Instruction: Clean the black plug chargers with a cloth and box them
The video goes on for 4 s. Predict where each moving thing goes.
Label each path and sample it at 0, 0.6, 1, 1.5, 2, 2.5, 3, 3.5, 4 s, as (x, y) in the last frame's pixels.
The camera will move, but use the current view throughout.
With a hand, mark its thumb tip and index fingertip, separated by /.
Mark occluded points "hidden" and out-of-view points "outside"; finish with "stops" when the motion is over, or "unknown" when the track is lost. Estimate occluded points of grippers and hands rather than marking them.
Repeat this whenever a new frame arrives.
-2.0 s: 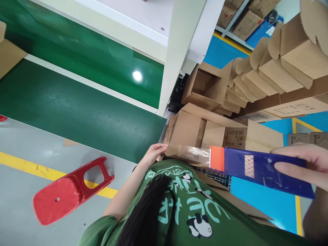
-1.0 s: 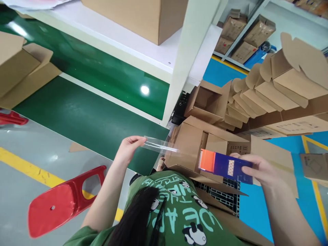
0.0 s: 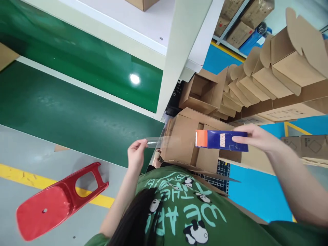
blue and orange tape dispenser: (221, 140) (205, 120) (201, 130) (189, 143) (185, 143) (191, 141) (192, 142) (192, 144) (191, 145)
left hand: (144, 139)/(146, 139) (167, 152)/(169, 154) (168, 136)/(170, 136) (164, 133)/(166, 133) (166, 130)/(167, 131) (158, 122)/(158, 122) (170, 133)/(170, 133) (164, 131)/(164, 132) (161, 131)/(161, 132)
right hand: (229, 139)/(229, 140) (208, 112)/(205, 114) (202, 121)/(200, 124) (190, 136)/(187, 137) (189, 137)/(186, 137) (195, 135)/(192, 135) (194, 136)/(192, 136) (194, 139)/(191, 139) (194, 139)/(191, 139)

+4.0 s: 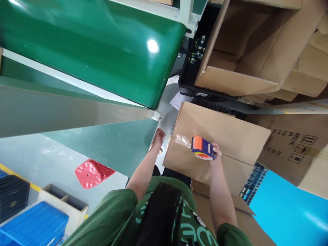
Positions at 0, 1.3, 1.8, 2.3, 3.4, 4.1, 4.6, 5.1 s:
left hand: (160, 127)/(162, 126) (171, 131)/(169, 128) (192, 161)/(194, 153) (192, 153)/(193, 146) (191, 154)/(192, 147) (191, 155)/(191, 148) (187, 156)/(187, 149) (186, 149)/(186, 139)

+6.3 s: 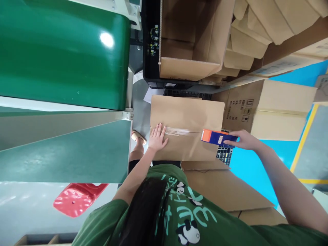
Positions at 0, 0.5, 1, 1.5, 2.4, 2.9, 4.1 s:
blue and orange tape dispenser: (218, 138) (230, 138) (223, 135) (220, 135) (233, 135) (236, 136) (238, 136)
left hand: (167, 138)/(166, 129) (168, 138)/(166, 128) (169, 138)/(166, 127) (172, 138)/(171, 128) (199, 141)/(204, 133) (198, 140)/(203, 133) (212, 142)/(218, 137)
right hand: (223, 141)/(224, 141) (235, 142)/(236, 141) (228, 138)/(230, 138) (225, 137)/(227, 136) (238, 140)/(239, 138) (240, 139)/(243, 139) (241, 140)/(244, 138)

